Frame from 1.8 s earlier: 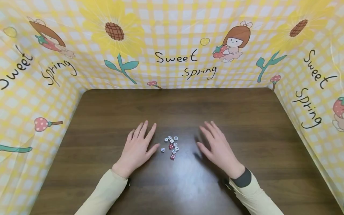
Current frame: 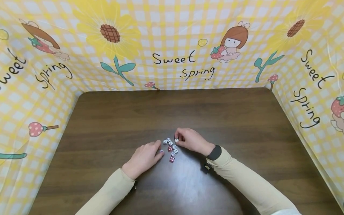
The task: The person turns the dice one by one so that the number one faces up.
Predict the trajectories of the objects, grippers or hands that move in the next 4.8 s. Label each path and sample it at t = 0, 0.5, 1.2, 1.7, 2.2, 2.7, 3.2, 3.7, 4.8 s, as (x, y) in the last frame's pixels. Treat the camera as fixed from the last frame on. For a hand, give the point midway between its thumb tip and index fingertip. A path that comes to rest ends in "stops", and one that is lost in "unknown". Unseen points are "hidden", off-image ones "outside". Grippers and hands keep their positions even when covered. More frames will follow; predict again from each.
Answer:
white die: (176, 140) (177, 142) (178, 142) (179, 143) (184, 151) (181, 153) (178, 150) (178, 146) (180, 149)
white die: (162, 152) (162, 152) (162, 152) (162, 152) hidden hidden hidden hidden (160, 135)
white die: (176, 151) (176, 151) (176, 151) (177, 150) (180, 148) (176, 142) stops
white die: (174, 147) (174, 147) (174, 147) (174, 147) (175, 142) (175, 141) (175, 138) (175, 132) (175, 132)
white die: (170, 143) (170, 143) (170, 143) (170, 143) (170, 139) (169, 138) (169, 138) (168, 133) (169, 133)
white die: (173, 154) (173, 154) (173, 154) (175, 151) (175, 148) (175, 144) (174, 141) (174, 135) (174, 135)
red die: (170, 149) (170, 149) (170, 149) (170, 149) (170, 142) (168, 142) (169, 139) stops
red die: (172, 159) (172, 159) (172, 159) (172, 155) (171, 151) (171, 146) (172, 145) (174, 139) (173, 139)
left hand: (156, 151) (156, 151) (162, 167) (170, 164) (171, 153) (163, 152) (164, 150) (160, 140) (155, 135)
right hand: (171, 140) (170, 140) (173, 142) (174, 143) (179, 150) (175, 153) (172, 149) (173, 146) (174, 149)

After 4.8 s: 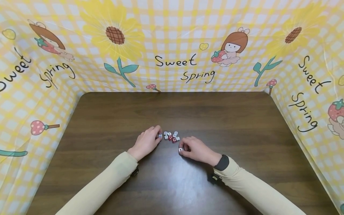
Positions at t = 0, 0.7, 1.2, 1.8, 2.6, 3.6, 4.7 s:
white die: (160, 136) (160, 139) (160, 142) (162, 143) (166, 149) (170, 150) (171, 150)
left hand: (156, 136) (155, 139) (156, 143) (158, 143) (160, 149) (164, 150) (164, 150)
right hand: (175, 150) (174, 150) (174, 150) (174, 150) (174, 150) (169, 150) (174, 138)

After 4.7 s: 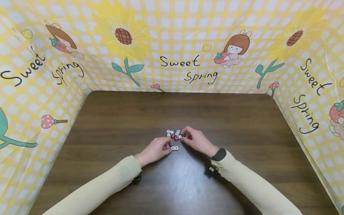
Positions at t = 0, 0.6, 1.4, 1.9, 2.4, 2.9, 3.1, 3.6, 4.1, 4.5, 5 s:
white die: (180, 137) (182, 140) (182, 141) (182, 140) (184, 144) (182, 147) stops
left hand: (167, 147) (167, 148) (168, 147) (167, 147) (168, 148) (169, 148) (169, 148) (169, 147) (165, 142) (163, 130) (163, 132)
right hand: (176, 136) (176, 139) (175, 141) (175, 141) (177, 144) (175, 148) stops

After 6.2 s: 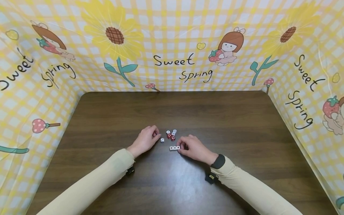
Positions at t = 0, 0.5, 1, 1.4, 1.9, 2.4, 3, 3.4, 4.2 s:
white die: (159, 136) (156, 140) (156, 142) (160, 145) (167, 148) stops
left hand: (154, 135) (152, 140) (153, 142) (155, 145) (161, 148) (161, 148) (162, 148) (163, 149) (156, 138)

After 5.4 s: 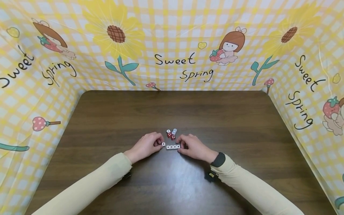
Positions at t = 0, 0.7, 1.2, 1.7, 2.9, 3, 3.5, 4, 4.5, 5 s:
white die: (175, 130) (175, 130) (175, 130) (176, 132) (180, 137) (182, 140) (182, 147) stops
left hand: (157, 144) (158, 148) (158, 148) (158, 148) (158, 148) (158, 148) (159, 148) (160, 147) (160, 132) (162, 132)
right hand: (172, 147) (172, 147) (170, 131) (170, 132) (174, 138) (175, 140) (176, 147) stops

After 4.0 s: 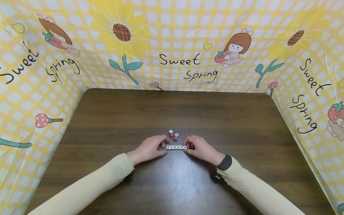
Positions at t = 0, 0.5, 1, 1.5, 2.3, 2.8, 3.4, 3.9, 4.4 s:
white die: (171, 131) (171, 131) (170, 131) (166, 134) (164, 137) (164, 134) (162, 139) (164, 147) (163, 147)
left hand: (163, 147) (163, 132) (165, 132) (162, 135) (160, 137) (158, 135) (157, 139) (158, 147) (159, 147)

